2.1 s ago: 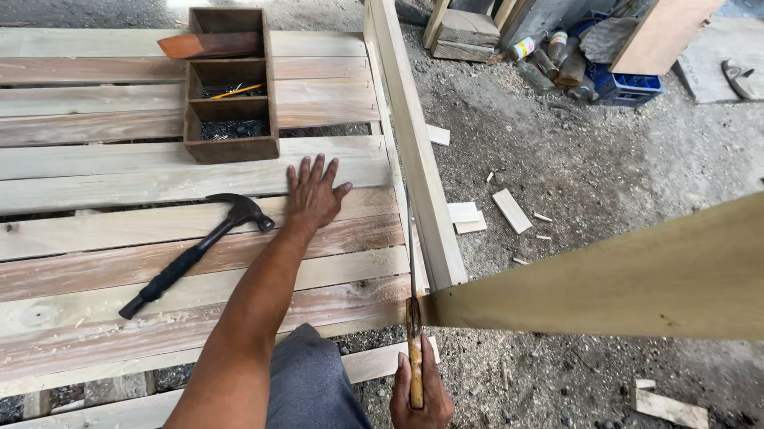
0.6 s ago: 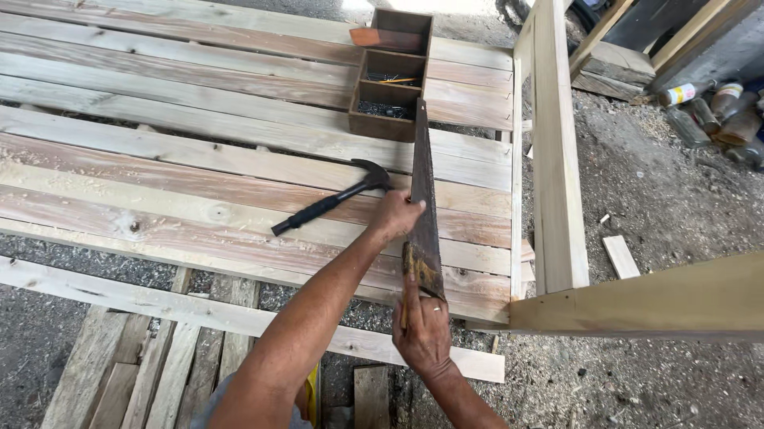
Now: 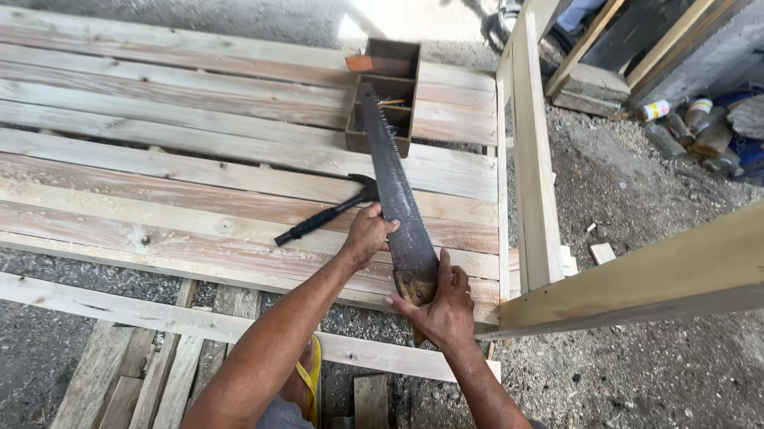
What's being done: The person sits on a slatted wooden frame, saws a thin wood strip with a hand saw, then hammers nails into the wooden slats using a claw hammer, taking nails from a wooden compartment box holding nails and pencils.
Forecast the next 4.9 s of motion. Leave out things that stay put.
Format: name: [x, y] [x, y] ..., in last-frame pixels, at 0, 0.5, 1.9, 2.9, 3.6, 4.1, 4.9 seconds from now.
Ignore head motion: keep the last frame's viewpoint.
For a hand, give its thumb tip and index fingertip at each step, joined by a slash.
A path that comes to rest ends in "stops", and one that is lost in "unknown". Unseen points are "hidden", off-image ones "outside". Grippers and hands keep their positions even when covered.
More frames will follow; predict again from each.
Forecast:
hand saw with wooden handle: [400, 214] [160, 147] hidden hidden hidden hidden hidden
black claw hammer: [338, 210] [338, 210] [338, 210] [338, 210] [338, 210] [338, 210] [421, 200]
left hand: [397, 217]/[403, 208] [147, 158]/[174, 174] unknown
right hand: [392, 297]/[447, 249] [328, 273]/[292, 78] unknown

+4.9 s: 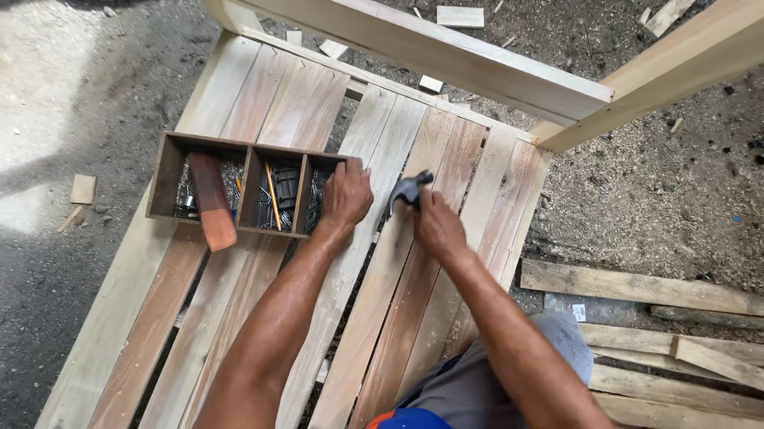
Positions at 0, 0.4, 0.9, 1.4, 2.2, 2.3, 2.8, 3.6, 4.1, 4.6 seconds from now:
black claw hammer: [418, 203] [448, 192] [442, 194] [445, 194] [442, 172] [451, 170] [455, 168] [435, 120] [446, 115] [451, 159]
wooden three-compartment nail box: [257, 187] [268, 186] [307, 171] [299, 179] [272, 195] stops
left hand: [369, 171]/[359, 168] [366, 176]/[357, 171] [384, 165]/[381, 154] [372, 174]/[370, 173] [406, 139]/[408, 133] [403, 147]/[404, 138] [406, 116]/[411, 110] [412, 119]/[417, 114] [413, 117]/[415, 114] [390, 141]/[389, 144]
right hand: [411, 210]/[419, 201] [444, 220]/[437, 184] [438, 209]/[443, 189] [444, 213]/[450, 197] [442, 198]/[447, 186] [447, 193]/[451, 184] [443, 189]/[451, 199] [434, 145]/[441, 157] [437, 142]/[445, 147] [447, 181]/[458, 194]

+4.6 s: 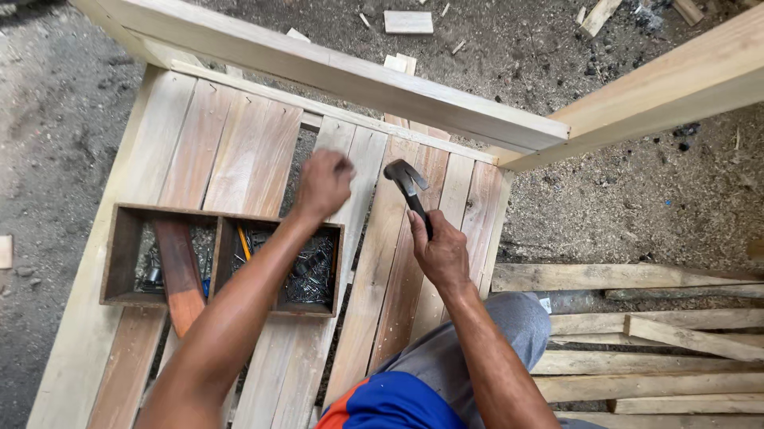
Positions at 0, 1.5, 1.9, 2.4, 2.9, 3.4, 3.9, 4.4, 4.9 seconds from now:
black claw hammer: [414, 203] [404, 221] [407, 238] [438, 206] [446, 182] [440, 184] [439, 203] [390, 185] [411, 225]
left hand: [348, 171]/[347, 173] [336, 216]/[337, 212] [396, 152]/[394, 139] [403, 145]/[402, 141] [406, 150]/[406, 147] [402, 149]/[404, 148] [400, 152]/[401, 132] [318, 230]/[316, 230] [322, 230]/[317, 233]
right hand: [412, 214]/[423, 225] [401, 233]/[414, 239] [402, 250]/[410, 256] [441, 222]/[439, 237] [443, 194]/[449, 202] [434, 194]/[433, 197] [436, 222]/[440, 230] [386, 202]/[396, 215] [411, 241]/[418, 251]

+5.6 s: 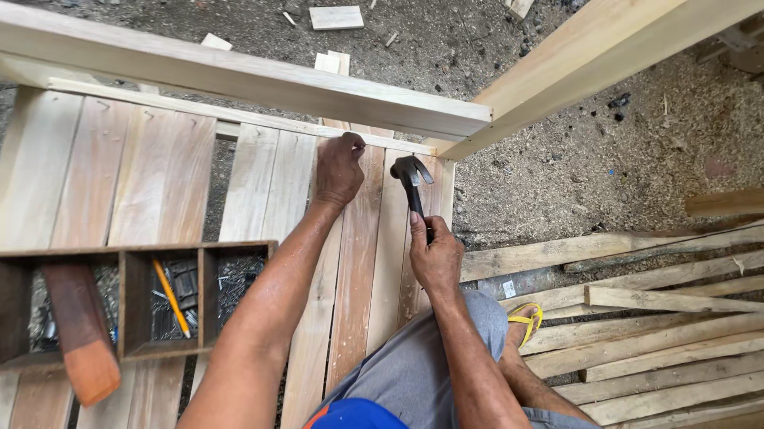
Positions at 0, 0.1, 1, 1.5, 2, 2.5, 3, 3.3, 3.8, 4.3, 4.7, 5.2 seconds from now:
black claw hammer: [414, 200] [416, 193] [391, 185] [401, 206] [400, 213] [398, 215] [392, 216] [392, 214] [435, 199] [429, 191] [435, 195] [425, 187]
left hand: [358, 149]/[360, 144] [365, 152]/[366, 146] [365, 155]/[366, 144] [274, 187]/[277, 181] [252, 244]/[248, 245] [240, 259]/[247, 248] [242, 258]/[243, 254] [290, 227]/[297, 225] [398, 157]/[401, 155] [401, 160]/[403, 155] [400, 162]/[402, 161] [401, 155]/[402, 155]
right hand: [414, 216]/[420, 228] [416, 208]/[423, 219] [395, 199]/[402, 203] [397, 216]/[402, 223] [398, 226]/[406, 231] [397, 227]/[403, 233] [392, 228]/[398, 234] [396, 229]/[402, 233] [433, 207]/[438, 216] [427, 204]/[433, 213] [431, 205]/[434, 209] [426, 202]/[430, 210]

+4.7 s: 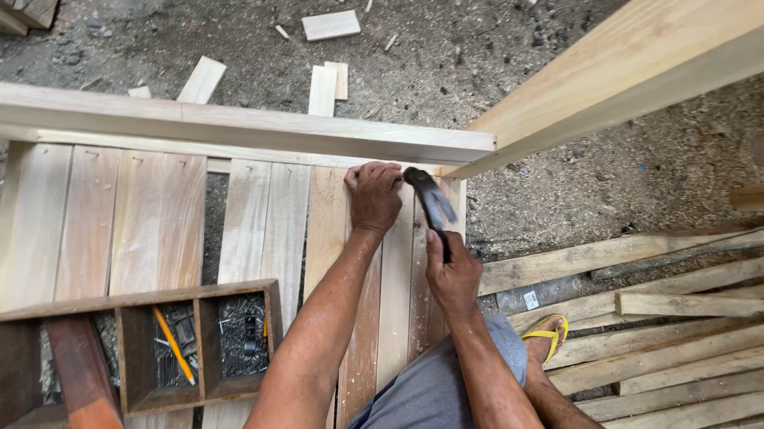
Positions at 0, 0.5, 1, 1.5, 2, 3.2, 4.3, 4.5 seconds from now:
black claw hammer: [434, 219] [424, 209] [465, 204] [348, 279] [375, 201] [219, 215] [57, 135] [97, 153]
reddish-brown wooden block: [82, 381] [82, 381] [82, 381] [82, 381] hidden [42, 265] outside outside
left hand: [399, 181]/[401, 179] [399, 173]/[401, 173] [300, 227]/[291, 209] [285, 235]/[274, 221] [301, 222]/[275, 204] [101, 246]/[70, 244] outside outside
right hand: [430, 232]/[435, 233] [425, 226]/[431, 233] [453, 234]/[462, 245] [352, 311]/[372, 312] [379, 230]/[418, 239] [230, 231]/[259, 241] [57, 167]/[84, 164] [115, 166]/[147, 176]

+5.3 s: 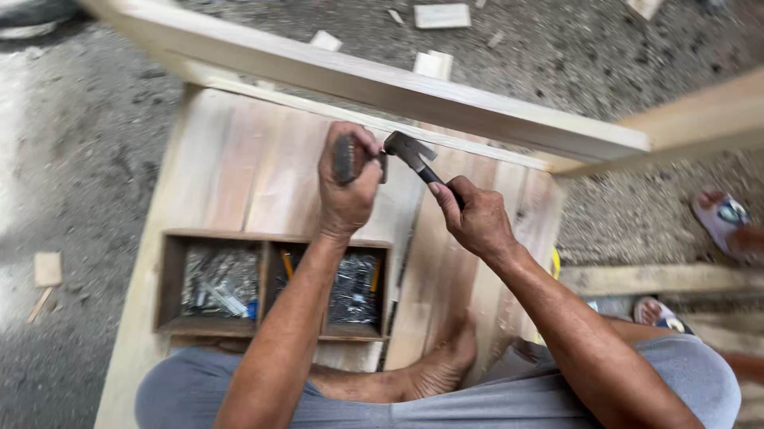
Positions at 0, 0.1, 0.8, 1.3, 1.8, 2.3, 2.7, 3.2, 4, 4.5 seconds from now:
black claw hammer: [427, 174] [476, 184] [581, 224] [586, 224] [586, 222] [538, 206] [540, 208] [557, 268] [544, 251] [510, 190]
reddish-brown wooden block: [347, 160] [420, 171] [546, 215] [547, 228] [530, 233] [534, 228] [496, 215] [540, 222] [513, 225] [507, 225]
left hand: [374, 163]/[367, 146] [436, 175]/[433, 158] [536, 217]/[543, 202] [536, 226]/[544, 212] [529, 229]/[533, 216] [533, 226]/[537, 212] [488, 213]/[493, 200] [531, 221]/[537, 205] [518, 230]/[517, 205] [509, 222]/[510, 201]
right hand: [432, 186]/[443, 197] [483, 198]/[492, 211] [577, 243]/[577, 254] [587, 242]/[584, 254] [583, 239]/[578, 237] [544, 220]/[543, 224] [545, 223]/[543, 233] [579, 283]/[582, 279] [567, 265]/[559, 261] [514, 204]/[515, 211]

